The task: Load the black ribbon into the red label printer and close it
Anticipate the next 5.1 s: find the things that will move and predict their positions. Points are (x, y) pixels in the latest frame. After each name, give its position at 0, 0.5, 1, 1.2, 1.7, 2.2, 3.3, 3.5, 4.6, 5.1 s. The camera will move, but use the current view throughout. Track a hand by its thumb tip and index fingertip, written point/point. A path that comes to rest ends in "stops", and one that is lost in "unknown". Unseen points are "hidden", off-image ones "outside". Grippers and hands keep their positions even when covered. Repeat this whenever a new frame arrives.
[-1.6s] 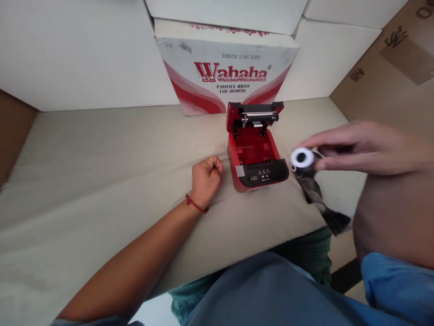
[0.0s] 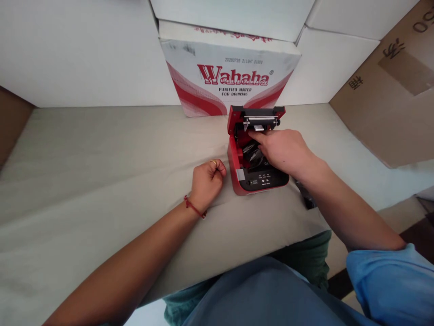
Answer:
left hand: (216, 177)/(223, 178) (217, 177)/(224, 177) (217, 177)/(224, 178) (217, 177)/(224, 178) (215, 173)/(223, 174) (255, 198)/(268, 189) (261, 202)/(276, 189) (263, 199)/(277, 187) (244, 177)/(230, 131) (242, 176)/(227, 131)
right hand: (264, 143)/(252, 138) (257, 146)/(251, 145) (257, 148)/(249, 141) (255, 148)/(250, 144) (264, 176)/(251, 168) (276, 199)/(261, 188) (275, 165)/(259, 161) (274, 169)/(259, 163) (273, 189)/(266, 181) (264, 152)/(257, 153)

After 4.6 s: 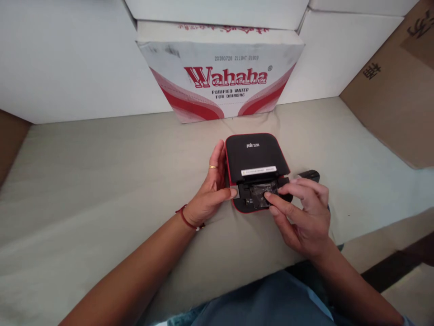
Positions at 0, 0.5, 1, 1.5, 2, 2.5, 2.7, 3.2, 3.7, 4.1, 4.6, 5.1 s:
black ribbon roll with white core: hidden (251, 170) (256, 164) (295, 168) (292, 166) stops
black ribbon roll with white core: (309, 177) (309, 177) (309, 177) (309, 177) (311, 181) (312, 174) (261, 171) (254, 164) (246, 173) (252, 170) stops
right hand: (274, 204)/(266, 197) (263, 162)/(256, 161) (260, 169)/(255, 160) (293, 167)/(293, 161) (308, 181)/(306, 166) (306, 186)/(297, 169) (268, 171)/(262, 162) (263, 160)/(250, 150) (258, 189)/(247, 179) (281, 199)/(270, 199) (257, 185)/(257, 125) (264, 182)/(240, 121)

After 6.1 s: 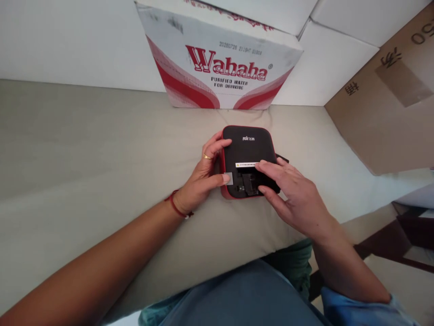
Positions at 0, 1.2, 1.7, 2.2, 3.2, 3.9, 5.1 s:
black ribbon roll with white core: (279, 164) (279, 164) (279, 164) (279, 164) (287, 169) (244, 161) (245, 169)
black ribbon roll with white core: hidden (243, 158) (248, 158) (298, 183) (290, 211) stops
left hand: (231, 183)/(230, 143) (232, 180)/(224, 133) (232, 178)/(225, 134) (232, 177)/(226, 134) (232, 177)/(227, 134) (232, 177)/(227, 134) (231, 177)/(221, 132)
right hand: (262, 186)/(252, 167) (249, 153)/(243, 146) (253, 161)/(248, 155) (304, 185)/(302, 179) (272, 179)/(265, 163) (249, 163)/(238, 156) (257, 190)/(257, 138)

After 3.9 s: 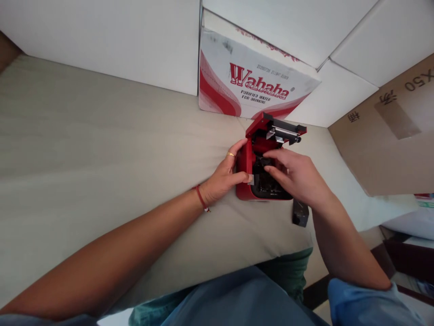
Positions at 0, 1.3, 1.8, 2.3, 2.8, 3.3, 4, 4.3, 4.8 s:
left hand: (253, 178)/(250, 140) (252, 178)/(244, 138) (251, 179)/(245, 138) (252, 179)/(253, 147) (248, 171)/(255, 162) unknown
right hand: (268, 168)/(259, 161) (274, 193)/(286, 147) (264, 203)/(272, 171) (266, 207)/(265, 180) (267, 205)/(267, 187) (284, 191)/(280, 172) (291, 169)/(284, 179) (280, 165)/(273, 167) (268, 163)/(260, 157)

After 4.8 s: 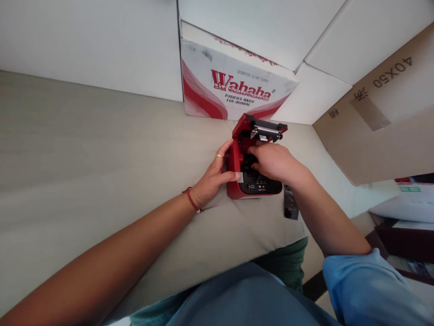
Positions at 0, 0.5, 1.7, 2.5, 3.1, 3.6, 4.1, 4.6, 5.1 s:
black ribbon roll with white core: (250, 162) (314, 154) (277, 169) stops
black ribbon roll with white core: (291, 199) (291, 199) (309, 186) (251, 161) (254, 163) (253, 162) hidden hidden hidden
left hand: (240, 176)/(236, 139) (240, 176)/(236, 140) (240, 175)/(236, 140) (241, 175)/(236, 140) (256, 204)/(277, 196) (256, 201)/(271, 198) (254, 203)/(273, 198) (237, 170)/(246, 158) (240, 177)/(224, 133)
right hand: (257, 162)/(248, 157) (307, 164)/(297, 155) (308, 195)/(296, 183) (258, 172)/(247, 161) (277, 190)/(266, 181) (305, 110)/(270, 123) (273, 175)/(260, 170) (269, 177)/(260, 171) (268, 192)/(264, 187)

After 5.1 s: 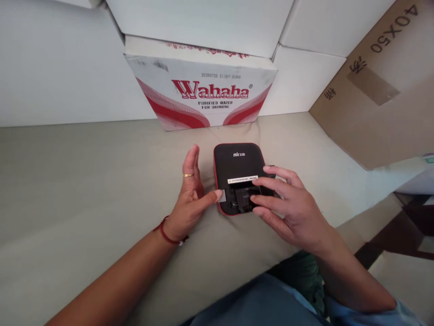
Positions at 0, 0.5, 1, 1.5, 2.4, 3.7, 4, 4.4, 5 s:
red label printer with black hinged lid: (241, 177) (240, 172) (240, 172) (240, 171) (240, 170) (236, 170) (236, 170) (238, 170) (240, 173)
black ribbon roll with white core: (270, 171) (270, 171) (270, 171) (270, 171) (318, 188) (236, 176) (234, 177) (235, 176) hidden
black ribbon roll with white core: hidden (237, 176) (240, 169) (300, 181) (288, 183) stops
left hand: (224, 192)/(197, 147) (224, 190)/(201, 147) (225, 190)/(213, 150) (224, 186)/(215, 152) (225, 185)/(218, 152) (230, 206)/(234, 189) (246, 216)/(256, 208) (246, 215)/(258, 209) (247, 216)/(260, 215)
right hand: (256, 207)/(251, 200) (256, 181)/(245, 177) (245, 171)/(239, 164) (305, 185)/(303, 182) (327, 199)/(311, 177) (254, 221)/(242, 197) (284, 171)/(274, 155) (284, 118)/(253, 124) (265, 182)/(249, 177)

